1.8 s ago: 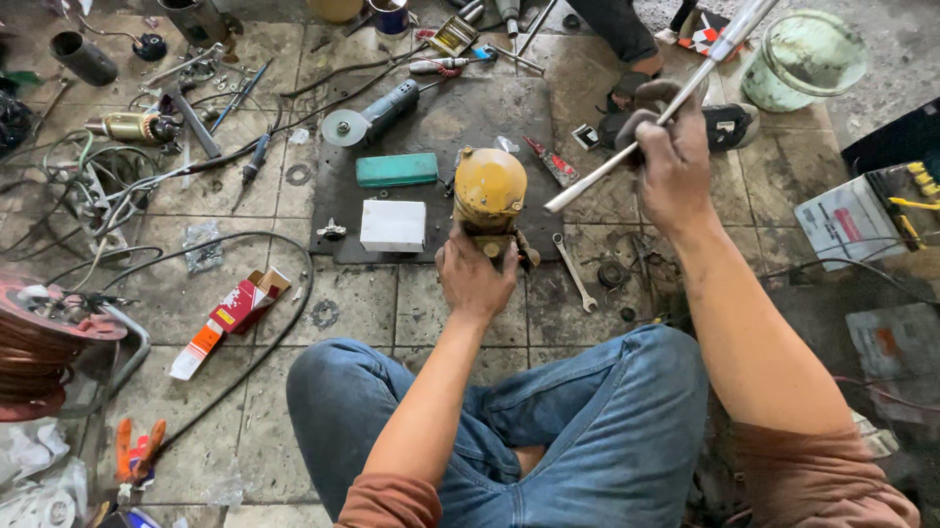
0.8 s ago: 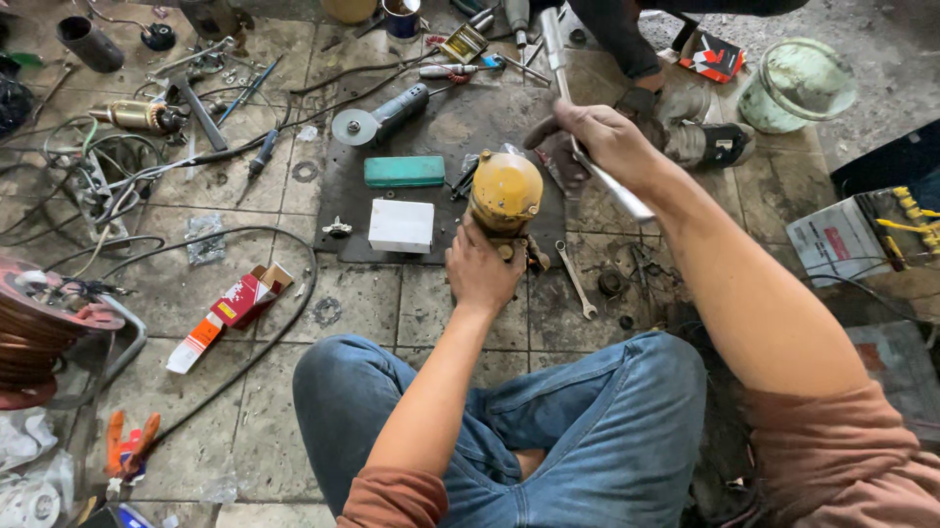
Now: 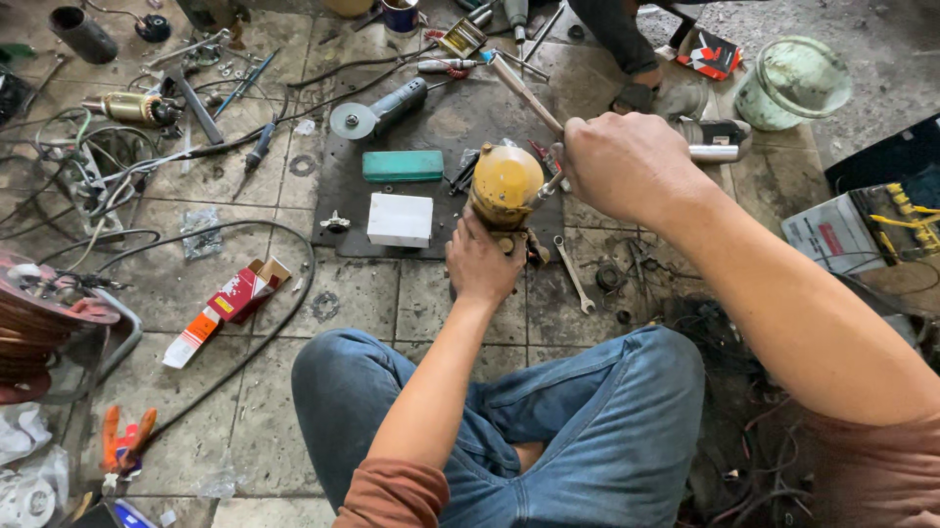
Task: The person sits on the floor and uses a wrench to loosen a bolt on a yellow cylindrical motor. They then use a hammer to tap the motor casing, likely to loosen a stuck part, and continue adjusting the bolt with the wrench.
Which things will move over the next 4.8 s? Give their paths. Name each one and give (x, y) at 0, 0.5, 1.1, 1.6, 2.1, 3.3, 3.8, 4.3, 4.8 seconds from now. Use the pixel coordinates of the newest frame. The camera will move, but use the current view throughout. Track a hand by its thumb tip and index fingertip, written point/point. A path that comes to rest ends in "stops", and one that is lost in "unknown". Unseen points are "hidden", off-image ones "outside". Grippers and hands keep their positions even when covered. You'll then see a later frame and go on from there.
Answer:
Y-shaped metal socket wrench: (576, 141) (574, 138) (579, 136) (571, 140) (574, 161) (570, 147) (557, 142) (572, 151) (563, 189)
yellow cylindrical motor: (504, 198) (503, 197) (505, 194) (503, 196) (497, 199) (497, 194) (495, 201) (493, 214) (505, 217)
left hand: (523, 239)/(465, 204) (521, 237)/(466, 201) (522, 233)/(466, 201) (521, 237)/(464, 202) (516, 241)/(456, 200) (519, 238)/(457, 198) (518, 242)/(457, 195) (521, 254)/(455, 205) (514, 269)/(468, 201)
right hand: (564, 158)/(593, 157) (579, 161)/(581, 159) (575, 139)/(583, 125) (552, 156)/(570, 141) (567, 150)/(574, 132) (549, 152)/(556, 135) (502, 131)/(542, 144) (501, 153)/(551, 163) (517, 253)/(547, 234)

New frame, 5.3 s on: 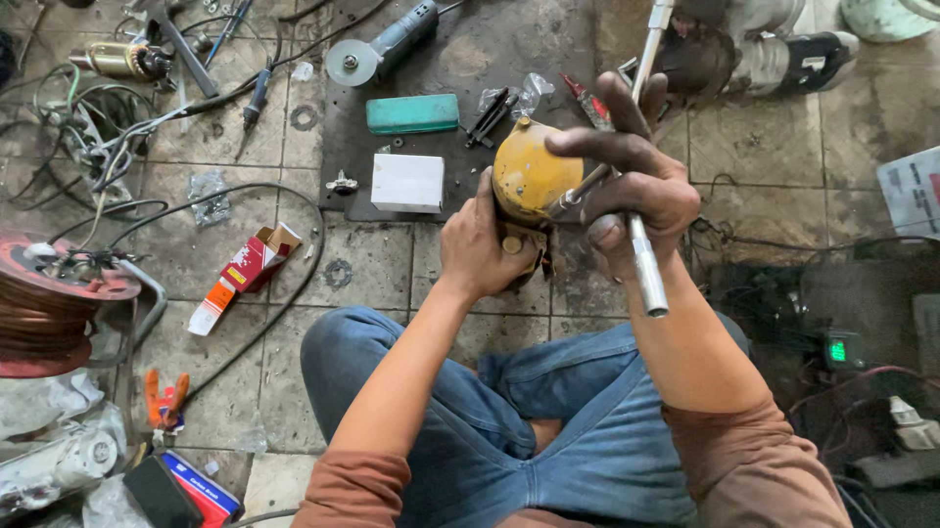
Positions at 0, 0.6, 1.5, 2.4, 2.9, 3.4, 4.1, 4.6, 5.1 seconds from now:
Y-shaped metal socket wrench: (620, 164) (607, 154) (594, 146) (597, 157) (610, 158) (590, 153) (605, 150) (596, 149) (609, 137)
left hand: (529, 240)/(483, 165) (538, 235)/(486, 160) (572, 196)/(577, 139) (580, 198)/(581, 150) (587, 200)/(583, 142) (580, 190)/(574, 144) stops
right hand: (593, 228)/(579, 212) (626, 51)/(592, 143) (683, 170)/(617, 133) (614, 67)/(550, 127) (663, 71)/(579, 127) (700, 157)/(629, 114) (640, 47)/(571, 120) (603, 197)/(606, 139) (611, 164)/(625, 109)

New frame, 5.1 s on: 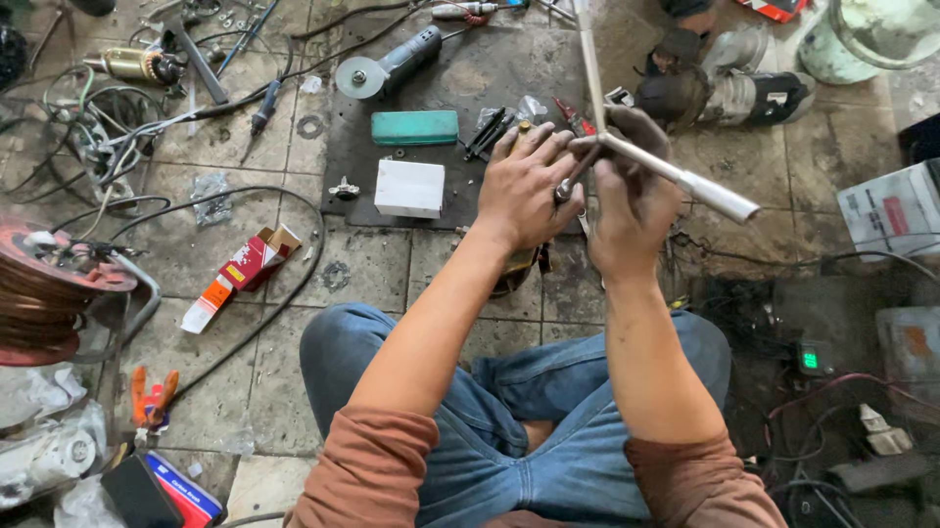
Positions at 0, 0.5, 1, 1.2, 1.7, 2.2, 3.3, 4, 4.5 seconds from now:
left hand: (578, 194)/(573, 152) (576, 195)/(569, 159) (573, 202)/(567, 154) (564, 198)/(542, 127) (545, 222)/(483, 167) stops
right hand: (604, 159)/(616, 116) (632, 109)/(607, 84) (619, 87)/(570, 113) (606, 156)/(624, 103) (649, 89)/(591, 165) (597, 173)/(606, 102) (587, 176)/(643, 116) (633, 165)/(625, 123) (620, 149)/(636, 102)

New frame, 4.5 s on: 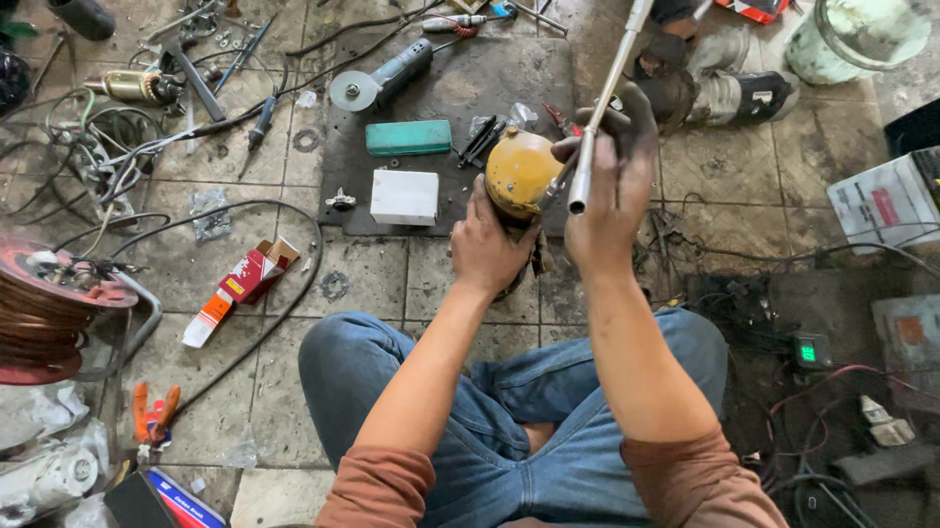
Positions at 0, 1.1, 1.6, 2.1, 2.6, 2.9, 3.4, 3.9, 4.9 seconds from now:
right hand: (605, 147)/(619, 103) (645, 75)/(590, 151) (586, 180)/(615, 101) (579, 156)/(609, 107) (599, 105)/(554, 98) (586, 157)/(600, 85) (582, 140)/(593, 99) (613, 90)/(557, 106) (645, 88)/(585, 112)

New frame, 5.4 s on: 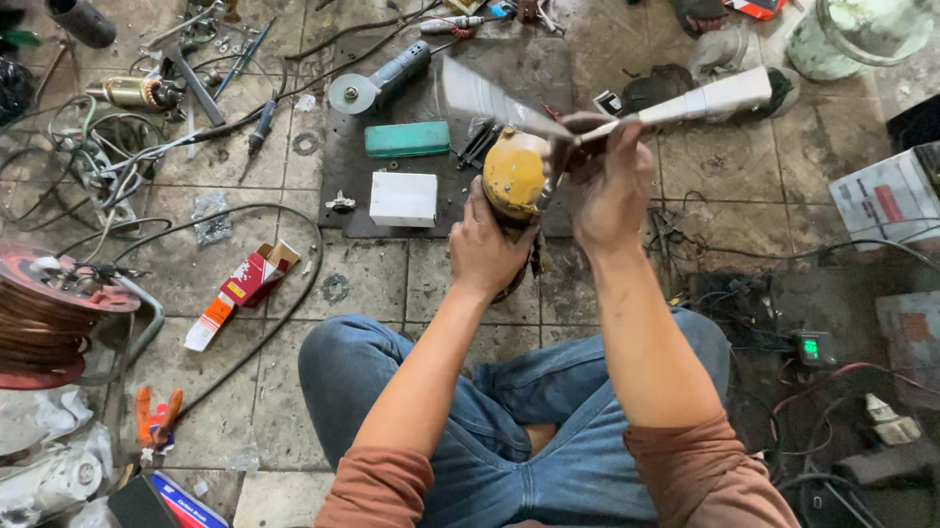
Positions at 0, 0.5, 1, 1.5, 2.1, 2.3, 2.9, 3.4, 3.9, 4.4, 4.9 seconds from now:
Y-shaped metal socket wrench: (577, 139) (580, 128) (596, 124) (601, 116) (599, 102) (612, 140) (598, 127) (576, 137) (605, 143) (592, 136) (593, 137)
right hand: (621, 137)/(577, 133) (650, 137)/(590, 121) (629, 132)/(601, 107) (624, 122)/(603, 104) (638, 105)/(596, 107) (628, 75)/(596, 143) (597, 96)/(578, 83) (584, 76)/(565, 151) (644, 90)/(574, 137) (619, 90)/(582, 165) (624, 93)/(576, 142)

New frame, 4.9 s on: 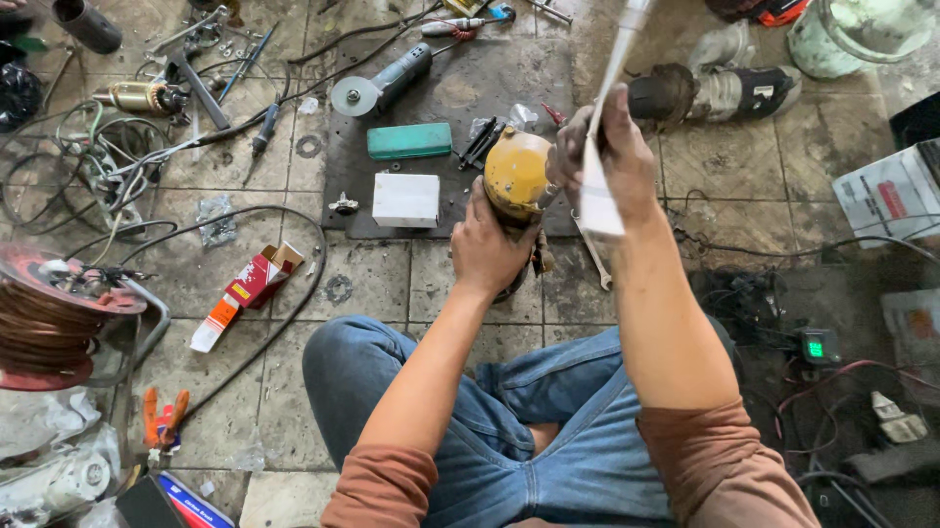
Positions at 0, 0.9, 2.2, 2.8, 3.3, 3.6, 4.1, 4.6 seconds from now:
right hand: (623, 93)/(576, 141) (593, 91)/(540, 123) (637, 115)/(584, 160) (624, 104)/(580, 131) (602, 101)/(579, 93) (617, 133)/(571, 118) (616, 98)/(574, 119) (606, 88)/(585, 138)

